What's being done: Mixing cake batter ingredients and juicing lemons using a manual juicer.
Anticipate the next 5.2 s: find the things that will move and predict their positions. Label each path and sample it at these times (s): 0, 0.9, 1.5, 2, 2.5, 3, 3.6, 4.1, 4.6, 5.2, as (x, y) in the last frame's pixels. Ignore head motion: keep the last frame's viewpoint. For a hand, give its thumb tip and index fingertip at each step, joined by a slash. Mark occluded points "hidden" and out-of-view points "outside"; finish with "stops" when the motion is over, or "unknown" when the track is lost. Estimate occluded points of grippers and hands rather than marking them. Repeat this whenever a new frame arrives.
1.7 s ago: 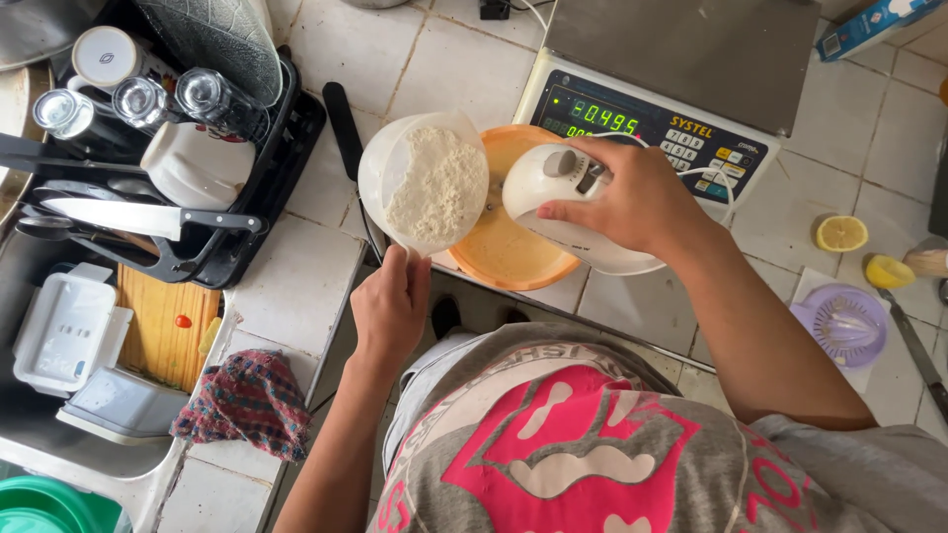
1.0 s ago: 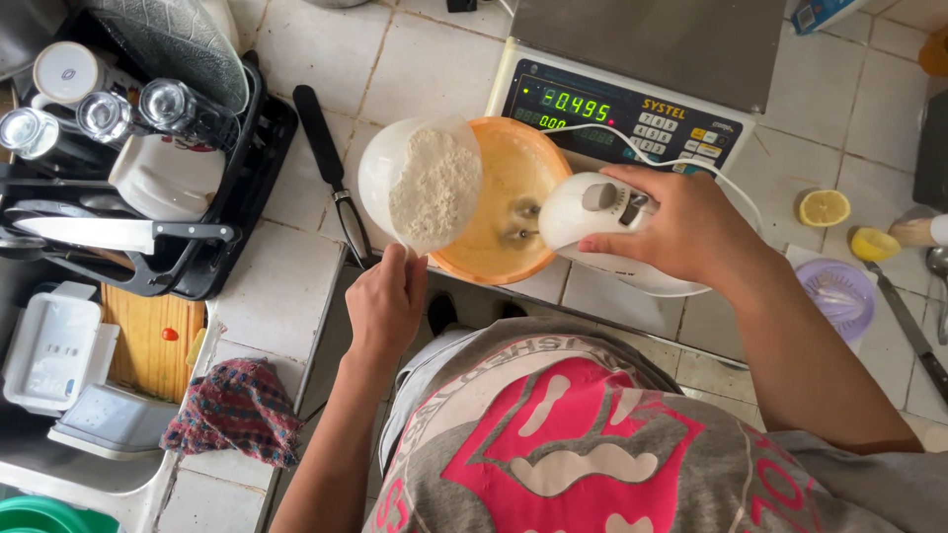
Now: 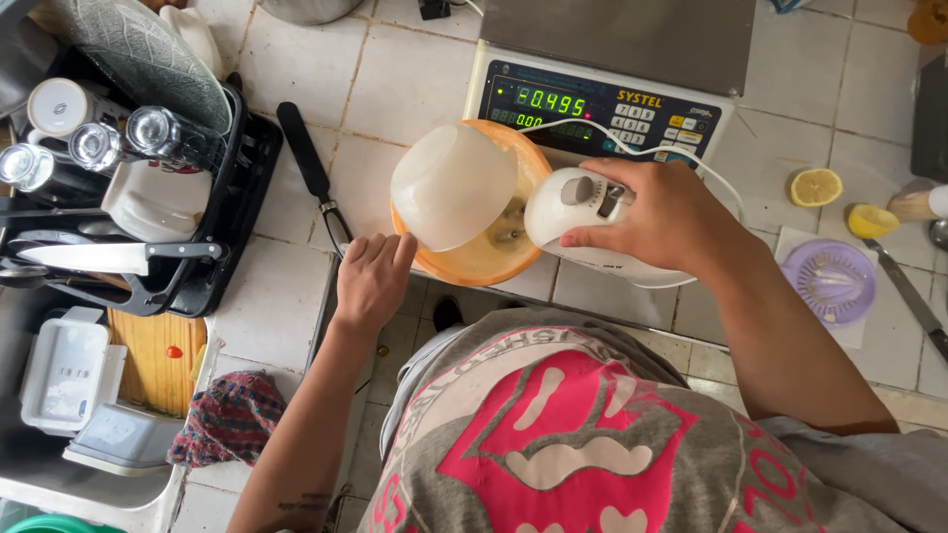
translucent plastic measuring jug: (453, 187) (450, 167) (460, 183) (466, 186) (460, 179) (456, 177) (445, 175) (438, 178) (453, 181) (423, 173)
white electric hand mixer: (595, 216) (589, 213) (589, 210) (587, 207) (580, 206) (579, 208) (567, 208) (565, 207) stops
left hand: (401, 253)/(407, 242) (385, 240)/(394, 221) (399, 255)/(409, 232) (401, 252)/(408, 237) (399, 250)/(408, 231) (401, 243)/(401, 238) (390, 247)/(391, 240) (389, 247)/(384, 246) (395, 250)/(394, 245) (397, 251)/(390, 254)
right hand: (568, 247)/(586, 164) (568, 244)/(576, 168) (570, 243)/(578, 167) (562, 238)/(577, 160) (556, 238)/(572, 158) (557, 238)/(572, 161) (539, 241)/(551, 158) (540, 243)/(546, 166) (537, 246)/(549, 162) (542, 243)/(552, 161)

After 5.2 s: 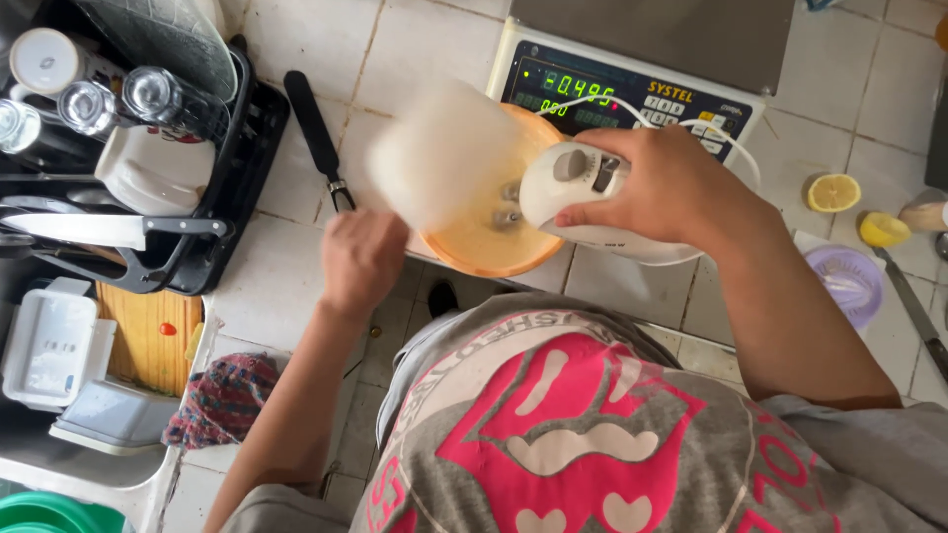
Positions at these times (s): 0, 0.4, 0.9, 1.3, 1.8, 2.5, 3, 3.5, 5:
translucent plastic measuring jug: (441, 154) (313, 114) (347, 83) stops
white electric hand mixer: (590, 192) (588, 196) (573, 200) (577, 202) (569, 201) (532, 167) (481, 158) (508, 187) (517, 143)
orange mixing bowl: (493, 191) (493, 191) (493, 191) (493, 191) (491, 181) (490, 181) (474, 180) (466, 180) (463, 179)
left hand: (409, 233)/(403, 235) (329, 173)/(332, 196) (348, 130)/(352, 150) (374, 198)/(356, 180) (433, 220)/(436, 222) (420, 199)/(428, 202) (400, 171)/(416, 181) (390, 164)/(410, 174) (385, 159)/(401, 169)
right hand: (565, 233)/(579, 151) (563, 227)/(582, 147) (548, 225)/(577, 149) (553, 222)/(593, 152) (543, 217)/(593, 153) (505, 174)/(554, 120) (462, 186)/(487, 109) (497, 223)/(500, 149) (494, 166)/(517, 95)

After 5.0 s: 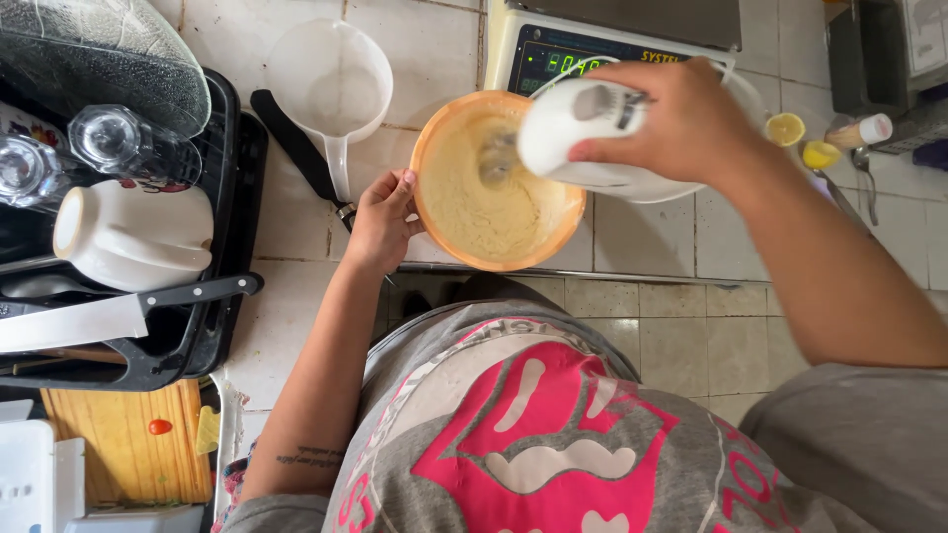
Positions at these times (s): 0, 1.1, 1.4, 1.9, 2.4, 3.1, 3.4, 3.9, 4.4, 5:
white electric hand mixer: (600, 136) (561, 172) (608, 140) (548, 186) (625, 142) (547, 168) (612, 174) (599, 152) (524, 166) (625, 201)
orange mixing bowl: (498, 181) (488, 179) (484, 179) (480, 186) (475, 180) (462, 172) (463, 182) stops
left hand: (408, 170)/(422, 179) (401, 170)/(419, 176) (401, 171)/(419, 179) (399, 174)/(419, 178) (391, 174)/(407, 180) (384, 175)/(400, 182) stops
right hand: (579, 163)/(591, 87) (565, 185)/(559, 107) (602, 177)/(601, 97) (585, 226)/(518, 155) (602, 141)/(602, 68) (547, 192)/(534, 115) (601, 190)/(590, 116) (587, 162)/(587, 88) (515, 197)/(505, 113) (621, 205)/(617, 149)

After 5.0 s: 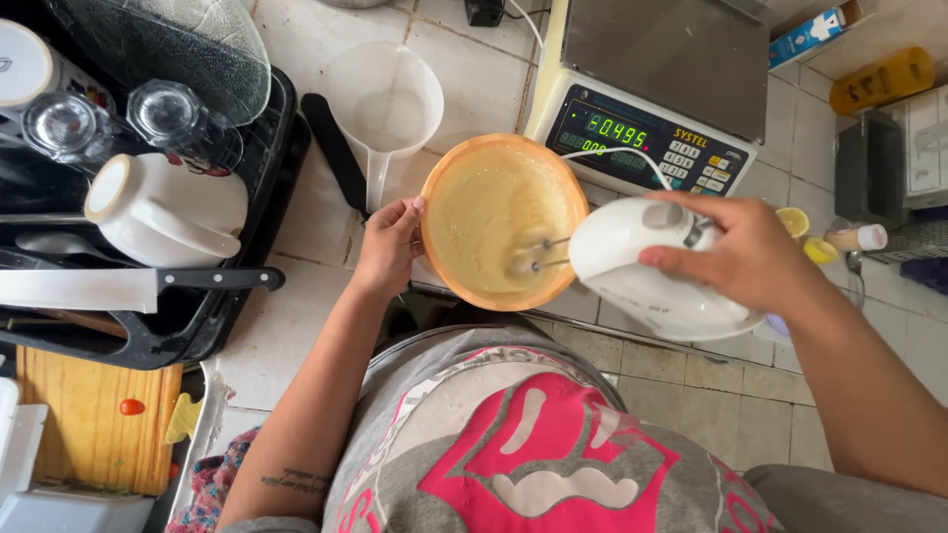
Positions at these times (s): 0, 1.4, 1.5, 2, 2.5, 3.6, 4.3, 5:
white electric hand mixer: (652, 259) (640, 203) (615, 191) (585, 205) (591, 208) (624, 296) (627, 302) (628, 305)
left hand: (417, 199)/(434, 205) (421, 198)/(439, 210) (421, 197)/(439, 207) (419, 198)/(439, 206) (423, 202)/(438, 214) (432, 212)/(438, 216) stops
right hand: (649, 263)/(650, 210) (634, 230)/(622, 159) (614, 220)/(611, 146) (588, 248)/(592, 167) (588, 218)/(602, 152) (622, 327)/(655, 269) (628, 334)/(660, 277) (628, 336)/(658, 281)

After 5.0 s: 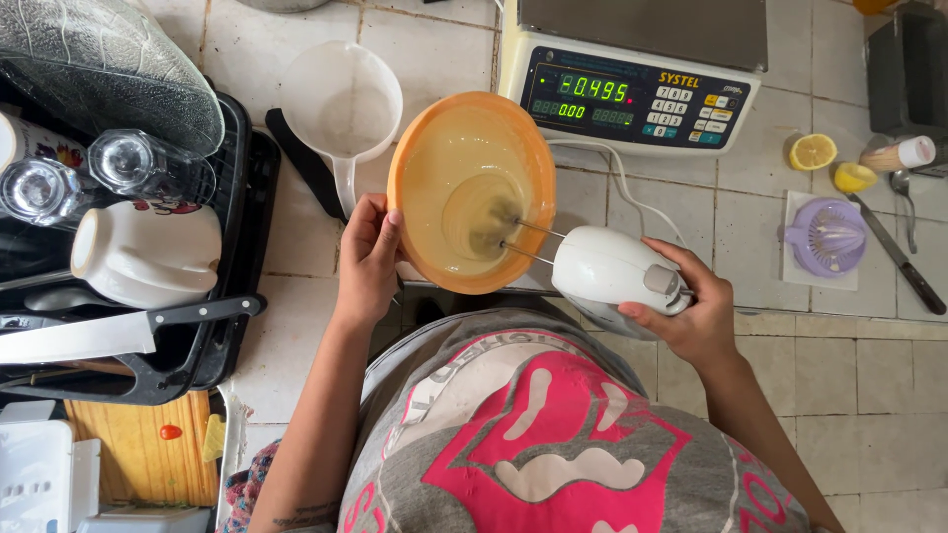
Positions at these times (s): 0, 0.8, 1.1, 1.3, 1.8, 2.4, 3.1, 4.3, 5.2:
white electric hand mixer: (618, 275) (617, 274) (618, 274) (627, 261) (632, 243) (593, 207) (593, 189) (555, 178) (594, 187)
orange mixing bowl: (472, 192) (472, 194) (472, 194) (475, 196) (470, 196) (476, 212) (482, 215) (475, 207) (469, 206)
left hand: (396, 209)/(404, 217) (395, 210)/(404, 216) (397, 211)/(406, 217) (400, 210)/(409, 217) (395, 209)/(406, 213) (389, 212)/(403, 222) (392, 212)/(409, 218) (383, 210)/(402, 216) (377, 209)/(397, 213)
right hand: (620, 309)/(648, 245) (621, 307)/(648, 243) (623, 306)/(648, 241) (634, 301)/(658, 231) (642, 286)/(660, 212) (586, 232)/(609, 157) (584, 219)/(598, 137) (538, 208)/(548, 127) (591, 230)/(573, 146)

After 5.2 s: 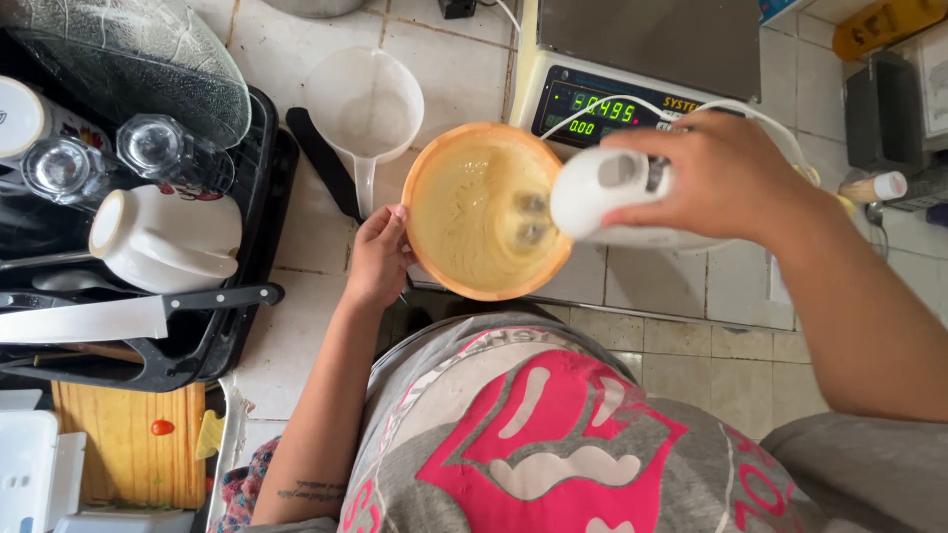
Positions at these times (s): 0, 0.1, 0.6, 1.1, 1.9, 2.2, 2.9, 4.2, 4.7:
white electric hand mixer: (622, 197) (594, 177) (609, 179) (606, 209) (580, 226) (586, 224) (588, 201) (607, 211) (578, 224)
left hand: (399, 207)/(418, 213) (402, 206)/(420, 213) (404, 208)/(421, 216) (397, 206)/(414, 214) (396, 207)/(415, 211) (395, 206)/(414, 211) (395, 207)/(412, 211) (392, 209)/(410, 216) (392, 87)/(360, 71)
right hand: (617, 236)/(605, 157) (589, 215)/(592, 137) (596, 201)/(603, 127) (596, 231)/(609, 164) (576, 254)/(567, 171) (589, 258)/(581, 179) (584, 217)/(594, 149) (596, 232)/(599, 156) (566, 249)/(567, 166)

